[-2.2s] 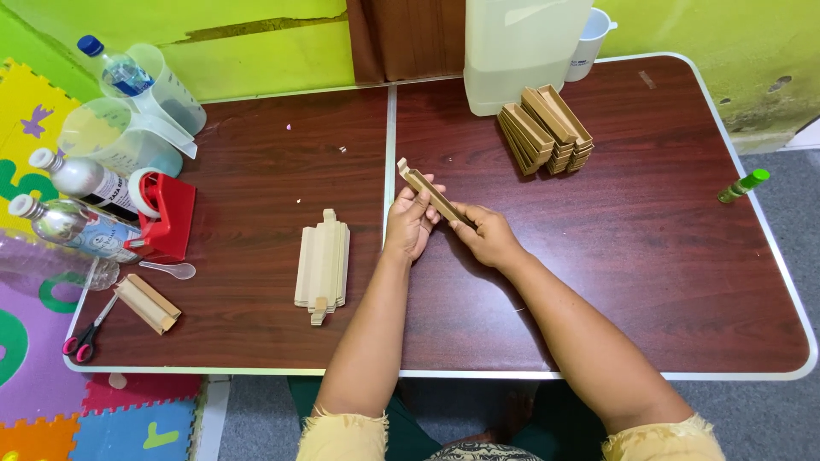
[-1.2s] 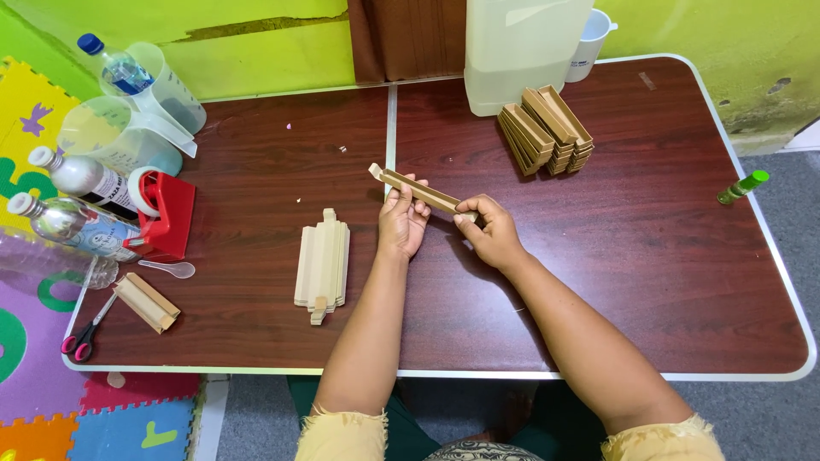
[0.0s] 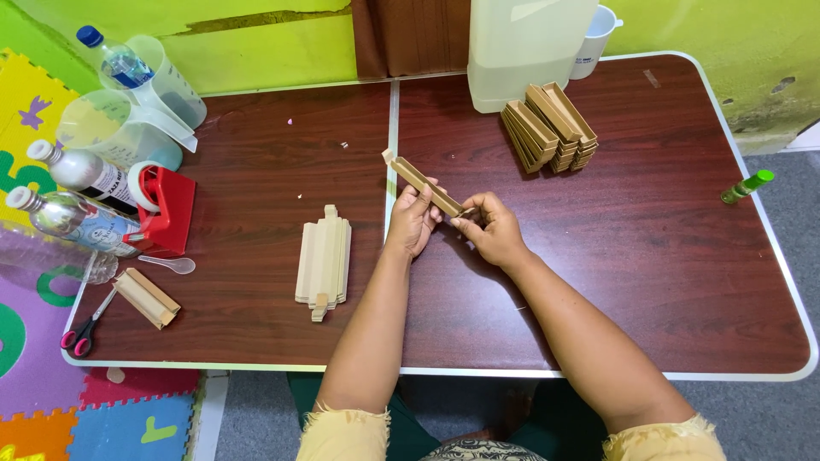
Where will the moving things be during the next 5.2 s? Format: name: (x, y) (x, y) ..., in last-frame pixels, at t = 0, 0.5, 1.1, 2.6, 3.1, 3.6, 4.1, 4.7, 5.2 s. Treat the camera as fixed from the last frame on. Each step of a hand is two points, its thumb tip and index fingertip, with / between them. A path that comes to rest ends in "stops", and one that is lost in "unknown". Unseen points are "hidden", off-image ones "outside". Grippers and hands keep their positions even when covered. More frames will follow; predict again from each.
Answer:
folded brown cardboard tray: (428, 187) (428, 188) (429, 189) (435, 205) (461, 225) (460, 226) (458, 230) stops
left hand: (429, 183)/(434, 179) (431, 186)/(439, 183) (431, 187)/(440, 184) (424, 183)/(429, 169) (461, 200)/(471, 187) (462, 202)/(474, 190) stops
right hand: (456, 222)/(463, 205) (451, 218)/(466, 213) (451, 220)/(453, 214) (443, 234)/(456, 206) (482, 195)/(477, 188) (482, 196)/(479, 185) (477, 199)/(487, 176) (486, 193)/(483, 193) (480, 199)/(479, 190)

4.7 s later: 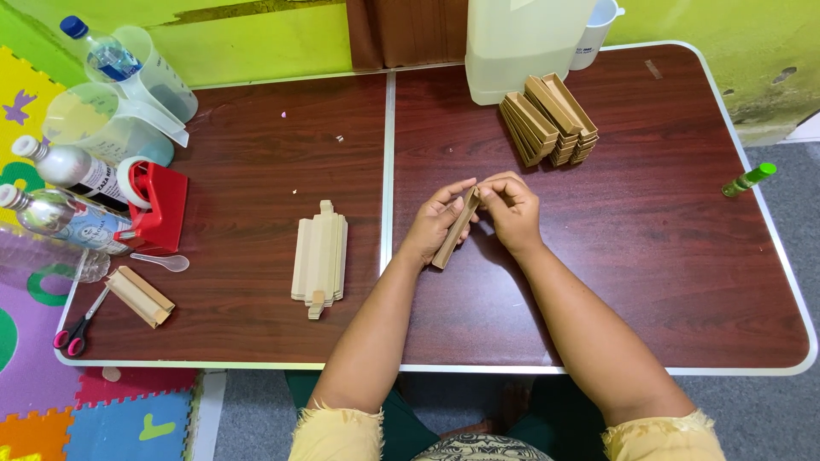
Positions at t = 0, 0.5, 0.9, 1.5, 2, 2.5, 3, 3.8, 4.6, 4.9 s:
folded brown cardboard tray: (456, 228) (453, 231) (454, 233) (455, 236) (456, 229) (455, 231) (457, 232) (452, 225) (442, 195) (452, 191)
left hand: (462, 199)/(471, 180) (462, 200)/(471, 182) (465, 202)/(473, 184) (473, 205)/(477, 182) (468, 201)/(473, 181) (469, 200)/(474, 182) (476, 206)/(477, 181) (459, 194)/(463, 172) (413, 179)/(408, 164) (410, 176)/(417, 161)
right hand: (482, 188)/(480, 187) (476, 194)/(476, 185) (480, 194)/(480, 189) (483, 198)/(483, 188) (484, 191)/(481, 184) (482, 191)/(477, 189) (483, 197)/(480, 190) (474, 197)/(478, 179) (453, 225)/(455, 187) (469, 213)/(464, 190)

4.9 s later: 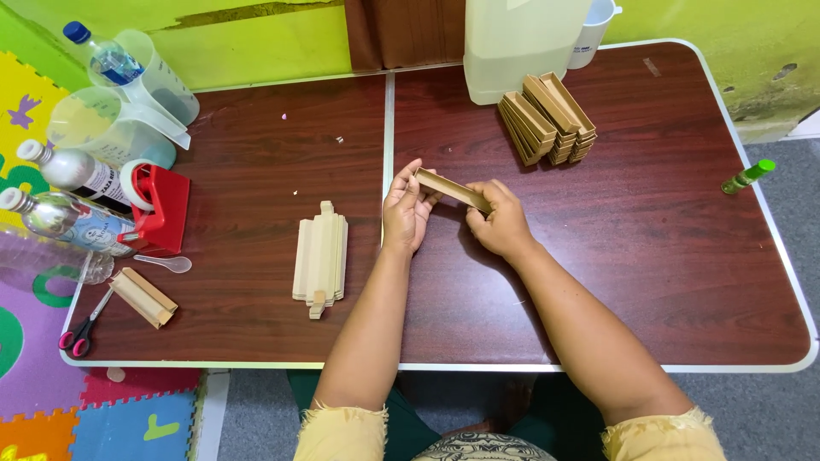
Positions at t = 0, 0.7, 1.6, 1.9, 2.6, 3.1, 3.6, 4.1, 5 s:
folded brown cardboard tray: (452, 191) (446, 181) (449, 184) (450, 186) (452, 186) (450, 182) (458, 180) (468, 178) (467, 179)
left hand: (411, 176)/(417, 161) (399, 174)/(403, 159) (414, 182)/(411, 173) (430, 189)/(426, 180) (427, 180)/(424, 181) (450, 188)/(427, 161) (466, 202)/(464, 195) (469, 205)/(469, 204) (466, 203)/(467, 204)
right hand: (469, 212)/(465, 189) (475, 197)/(484, 174) (481, 192)/(488, 163) (476, 198)/(490, 157) (479, 193)/(488, 167) (469, 199)/(481, 184) (465, 203)/(473, 192) (466, 205)/(477, 198) (460, 206)/(471, 204)

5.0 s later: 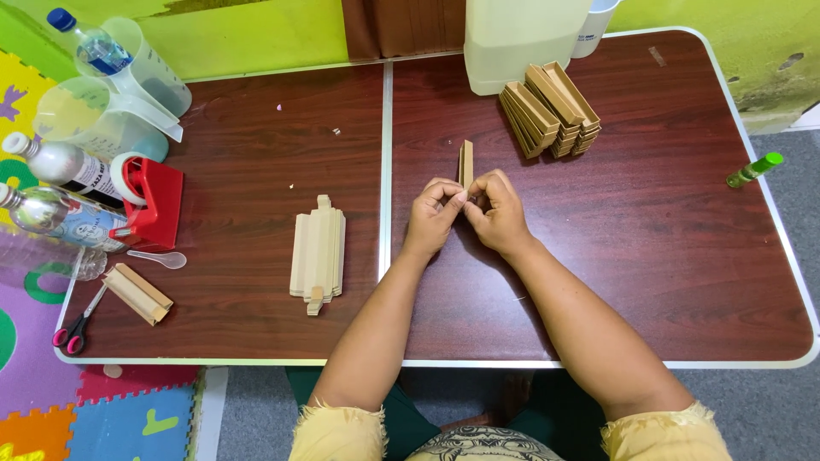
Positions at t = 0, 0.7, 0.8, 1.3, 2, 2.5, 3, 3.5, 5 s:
folded brown cardboard tray: (466, 169) (461, 164) (461, 161) (448, 170) (456, 163) (480, 130) (570, 85) stops
flat tabbed cardboard blank: (318, 254) (318, 254) (318, 254) (318, 254) (318, 254) (318, 254) (318, 254) (318, 254) (318, 231)
left hand: (465, 194)/(466, 195) (469, 198)/(463, 199) (469, 199)/(462, 200) (462, 191)/(452, 177) (430, 180)/(413, 161) (437, 180)/(427, 161) (440, 178)/(433, 162) (441, 178)/(434, 163) (338, 235)/(329, 232)
right hand: (460, 196)/(470, 194) (462, 198)/(468, 195) (462, 198)/(468, 195) (468, 195)/(469, 180) (477, 188)/(487, 181) (500, 159)/(511, 155) (576, 107)/(592, 109) (568, 125)/(604, 111) (454, 215)/(461, 201)

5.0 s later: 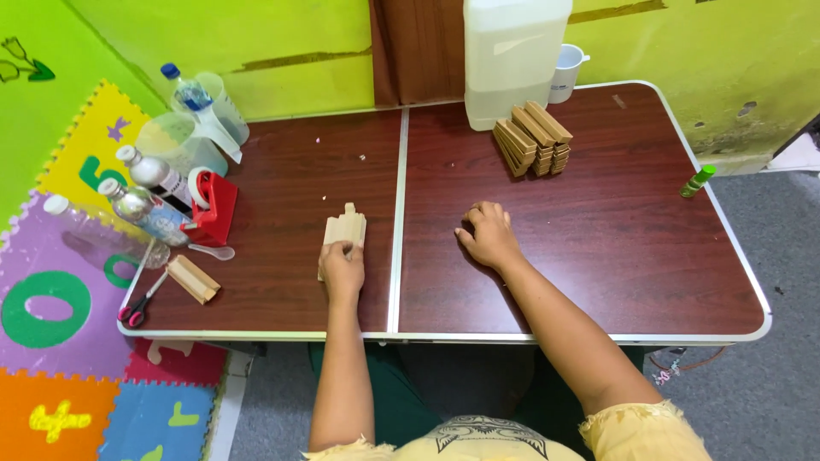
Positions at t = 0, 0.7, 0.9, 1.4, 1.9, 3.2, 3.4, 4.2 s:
flat tabbed cardboard blank: (342, 239) (339, 240) (338, 240) (337, 240) (337, 241) (331, 220) (453, 248) (458, 240)
left hand: (357, 248)/(350, 246) (348, 248)/(348, 248) (346, 248)/(348, 248) (341, 248)/(345, 247) (341, 251)/(344, 253) (324, 249)/(329, 244) (422, 259)/(432, 257) (423, 222)/(411, 203)
right hand: (458, 232)/(464, 221) (462, 233)/(467, 227) (462, 233)/(466, 227) (462, 232)/(466, 227) (462, 233)/(466, 228) (460, 229)/(462, 225) (487, 207)/(471, 207) (469, 239)/(466, 227)

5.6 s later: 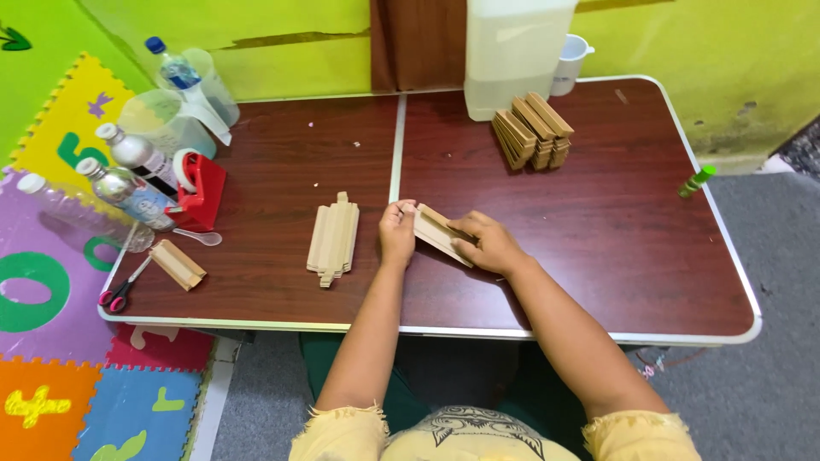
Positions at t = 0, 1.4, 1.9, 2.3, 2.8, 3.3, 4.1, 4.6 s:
left hand: (410, 207)/(415, 199) (424, 209)/(412, 204) (407, 202)/(395, 201) (427, 215)/(418, 205) (431, 224)/(424, 212) (438, 229)/(432, 219) (426, 218)/(419, 210) (421, 212)/(413, 207)
right hand: (456, 243)/(449, 227) (454, 241)/(457, 242) (459, 243)/(456, 237) (451, 243)/(451, 230) (453, 240)/(452, 233) (444, 243)/(448, 241) (461, 239)/(460, 243) (473, 231)/(470, 237)

